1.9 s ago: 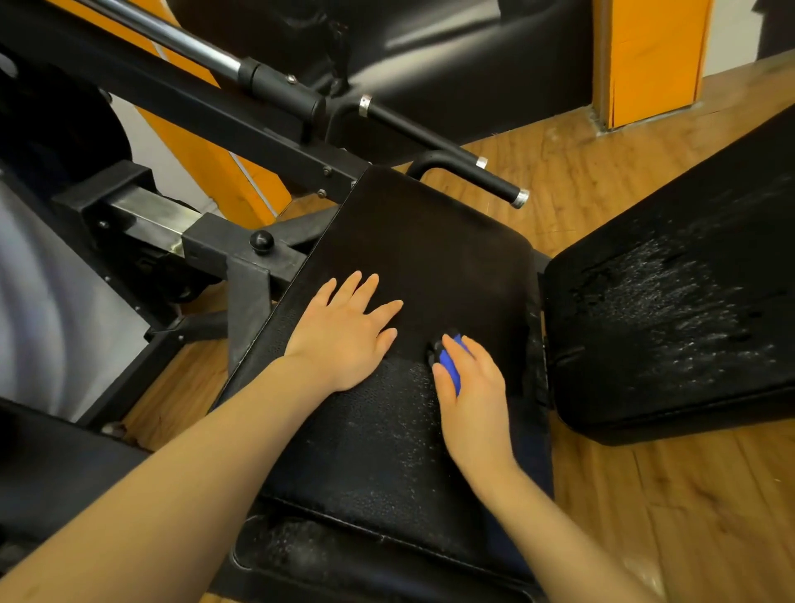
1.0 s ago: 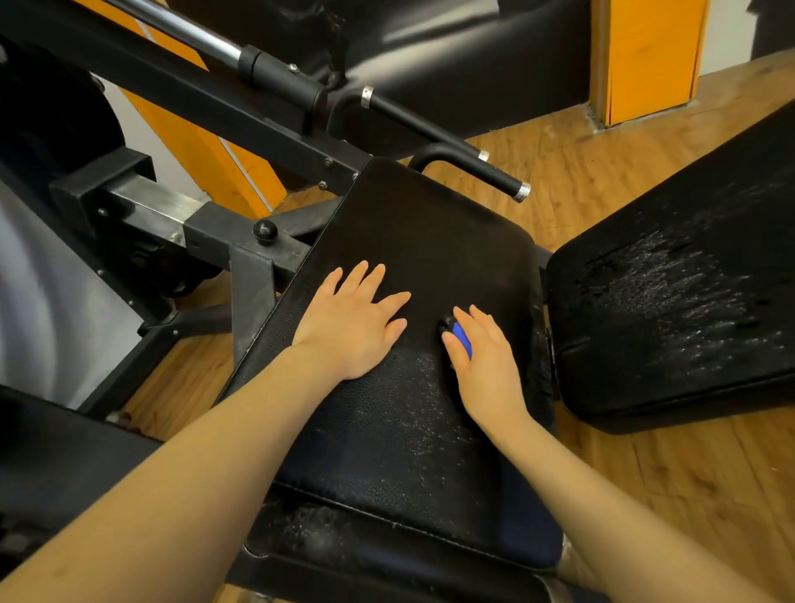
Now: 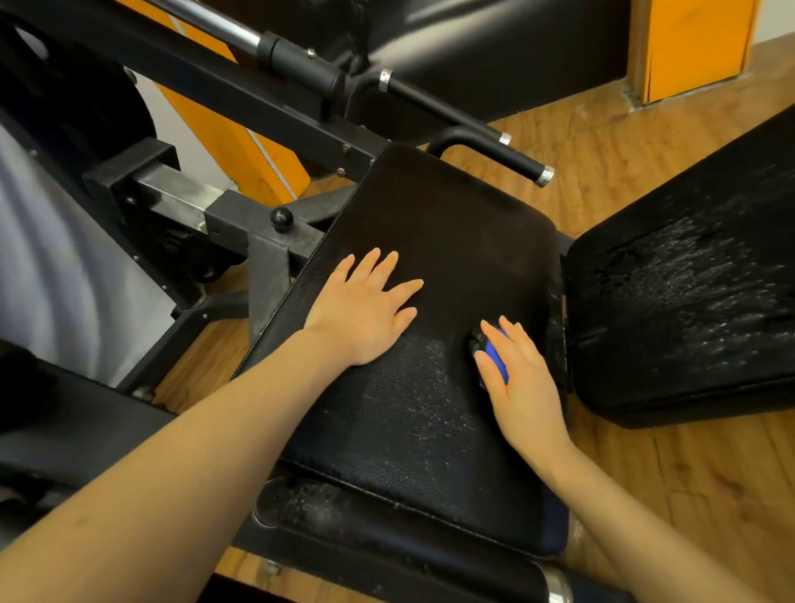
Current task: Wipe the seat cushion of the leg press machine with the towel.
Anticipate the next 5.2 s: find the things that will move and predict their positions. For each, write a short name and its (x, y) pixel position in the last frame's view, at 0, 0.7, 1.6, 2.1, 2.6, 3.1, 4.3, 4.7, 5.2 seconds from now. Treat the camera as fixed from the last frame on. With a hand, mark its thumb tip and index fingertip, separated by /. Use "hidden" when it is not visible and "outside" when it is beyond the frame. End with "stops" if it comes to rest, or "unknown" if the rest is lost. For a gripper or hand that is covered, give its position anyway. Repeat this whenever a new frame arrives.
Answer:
small blue towel: (493, 359) (513, 342) (526, 389) (508, 354) (516, 395) (479, 369) (414, 312) (428, 371) (414, 379)
left hand: (414, 302)/(421, 270) (414, 303)/(421, 269) (415, 302)/(422, 268) (414, 303)/(421, 268) (415, 304)/(422, 270) (395, 306)/(403, 273) (373, 309)/(380, 270) stops
right hand: (478, 351)/(483, 317) (502, 335)/(511, 307) (513, 389)/(518, 348) (496, 349)/(506, 314) (499, 401)/(496, 356) (463, 369)/(466, 329) (398, 314)/(408, 275) (408, 378)/(405, 325) (388, 381)/(392, 325)

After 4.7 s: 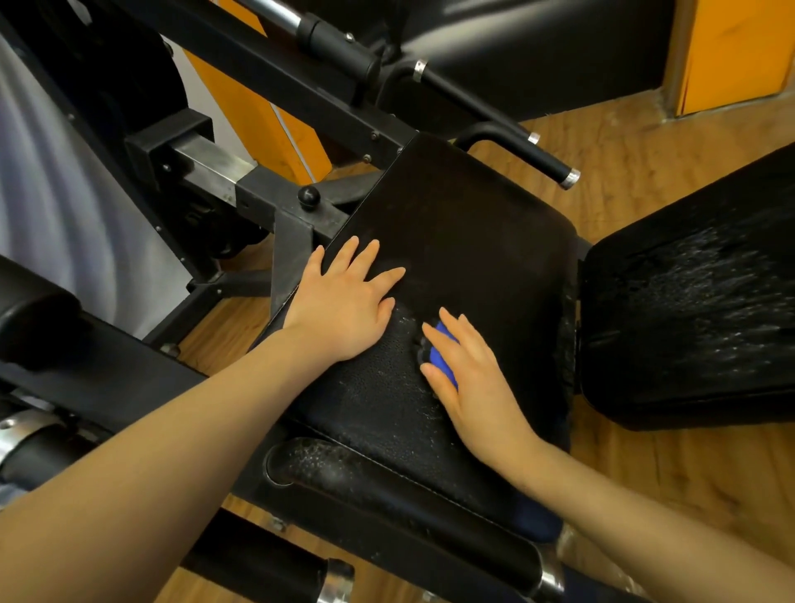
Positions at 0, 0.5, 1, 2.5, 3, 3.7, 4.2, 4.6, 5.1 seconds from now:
small blue towel: (441, 356) (427, 362) (522, 446) (462, 402) (425, 413) (488, 448) (420, 417) (457, 443) (512, 438)
right hand: (421, 361)/(422, 310) (402, 361)/(410, 308) (502, 461)/(483, 408) (443, 413)/(432, 364) (421, 434)/(403, 387) (486, 474)/(458, 442) (420, 430)/(391, 400) (460, 467)/(430, 440) (510, 464)/(486, 424)

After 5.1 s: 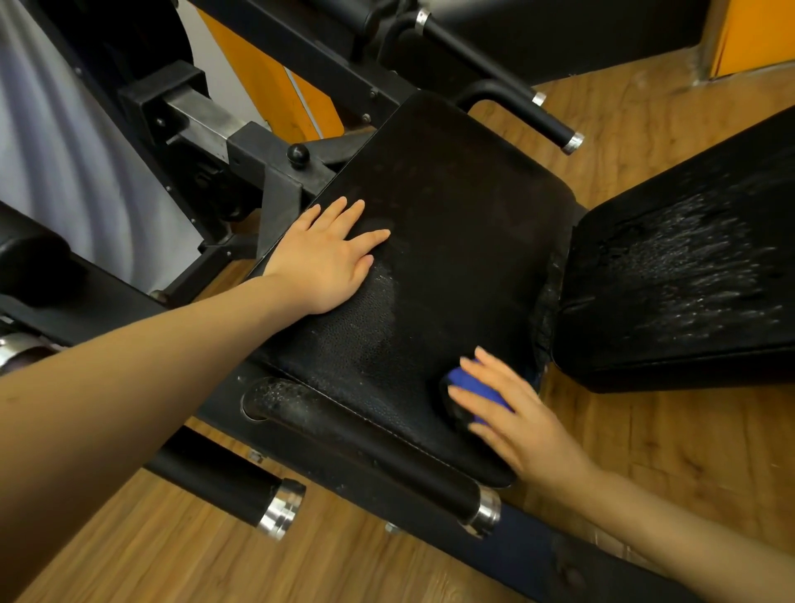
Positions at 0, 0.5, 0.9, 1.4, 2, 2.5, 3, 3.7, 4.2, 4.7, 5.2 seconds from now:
small blue towel: (473, 390) (459, 377) (479, 386) (383, 268) (402, 287) (406, 291) (414, 292) (405, 252) (403, 283) (403, 276) (392, 219)
left hand: (373, 250)/(388, 220) (374, 250)/(388, 218) (374, 248)/(387, 218) (327, 259)/(354, 226) (365, 271)/(386, 259) (421, 297)/(382, 254) (428, 298)/(444, 251) (414, 255)/(426, 228) (415, 291)/(431, 255) (412, 288)/(430, 257) (396, 227)/(412, 200)
right hand: (469, 414)/(451, 377) (448, 390)/(438, 354) (464, 399)/(456, 360) (360, 276)/(393, 224) (456, 282)/(465, 253) (463, 293)/(476, 263) (463, 293)/(477, 263) (460, 294)/(473, 264) (454, 298)/(465, 268) (453, 297)/(464, 267) (440, 293)/(459, 263)

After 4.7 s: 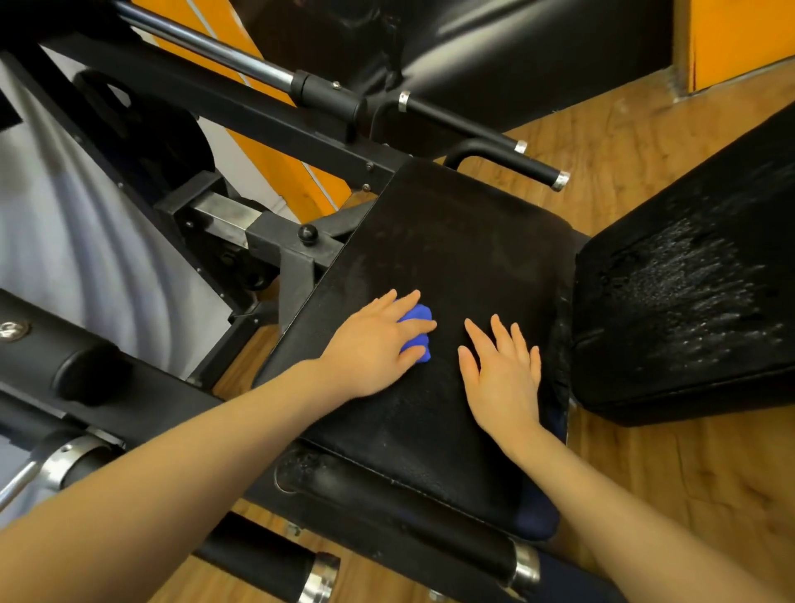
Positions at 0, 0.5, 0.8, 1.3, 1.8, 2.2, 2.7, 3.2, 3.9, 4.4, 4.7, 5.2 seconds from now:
small blue towel: (414, 333) (397, 281) (393, 265) (367, 341) (363, 268) (322, 331) (411, 331) (319, 340) (373, 387) (385, 420) (381, 421) (294, 387)
left hand: (424, 344)/(437, 312) (402, 288)/(413, 261) (408, 274)/(408, 253) (379, 349)/(396, 319) (373, 277)/(379, 252) (330, 342)/(344, 315) (410, 339)/(434, 320) (325, 350)/(333, 335) (369, 404)/(394, 380) (381, 440)/(411, 412) (375, 444)/(408, 412) (288, 415)/(321, 381)
right hand: (464, 346)/(472, 315) (451, 344)/(466, 312) (448, 344)/(463, 313) (450, 346)/(464, 313) (452, 348)/(457, 321) (457, 347)/(459, 325) (458, 350)/(461, 326) stops

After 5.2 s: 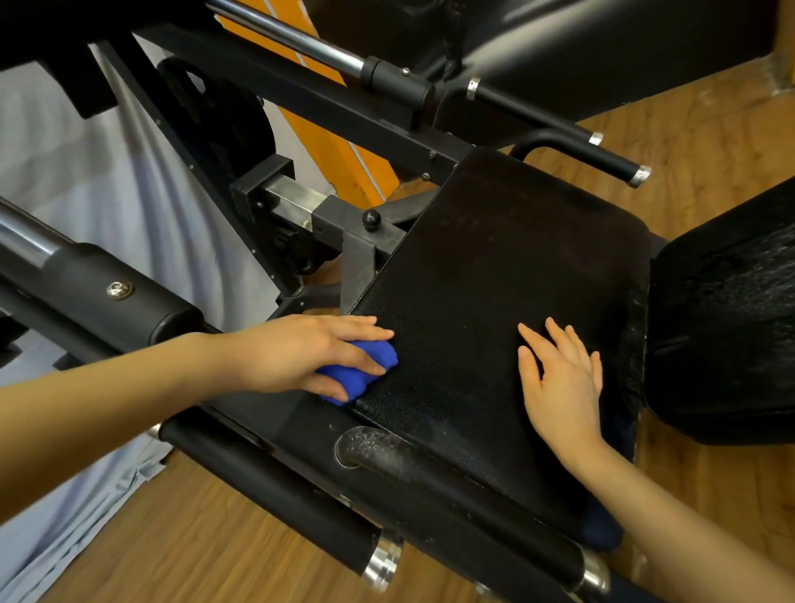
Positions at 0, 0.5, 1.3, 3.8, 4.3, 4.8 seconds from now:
small blue towel: (359, 367) (412, 259) (372, 303) hidden hidden (449, 484)
left hand: (352, 393)/(384, 364) (418, 268)/(426, 239) (379, 314)/(379, 276) unknown

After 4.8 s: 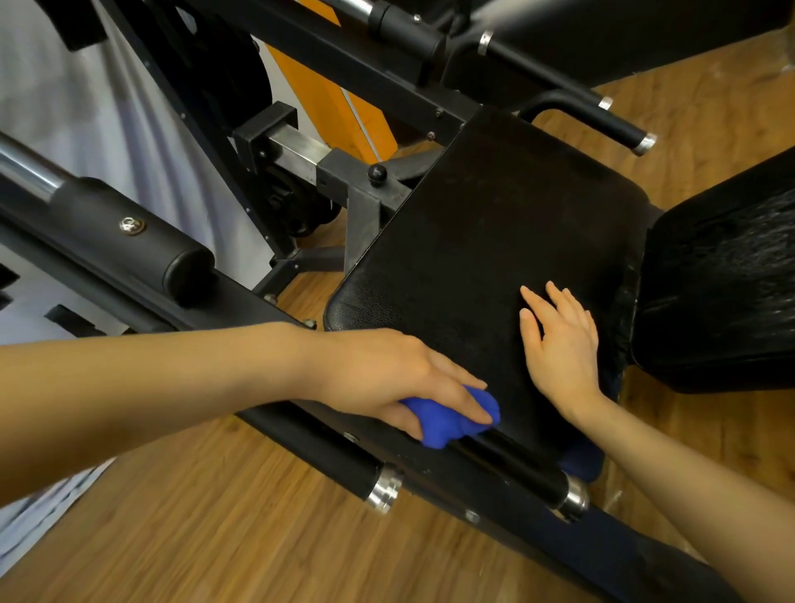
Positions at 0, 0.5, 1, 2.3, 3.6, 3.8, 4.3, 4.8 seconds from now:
small blue towel: (451, 415) (380, 371) (412, 189) (482, 116) (478, 114) (467, 129) (480, 114) (466, 123)
left hand: (441, 439)/(499, 404) (362, 381)/(417, 352) (412, 211)/(427, 159) (485, 123)/(484, 95) (479, 117)/(482, 94) (473, 112)/(481, 112) (475, 109)/(482, 95) (472, 127)/(468, 107)
right hand: (527, 312)/(528, 287) (528, 309)/(530, 286) (523, 281)/(534, 249) (505, 132)/(515, 121) (500, 131)/(514, 119) stops

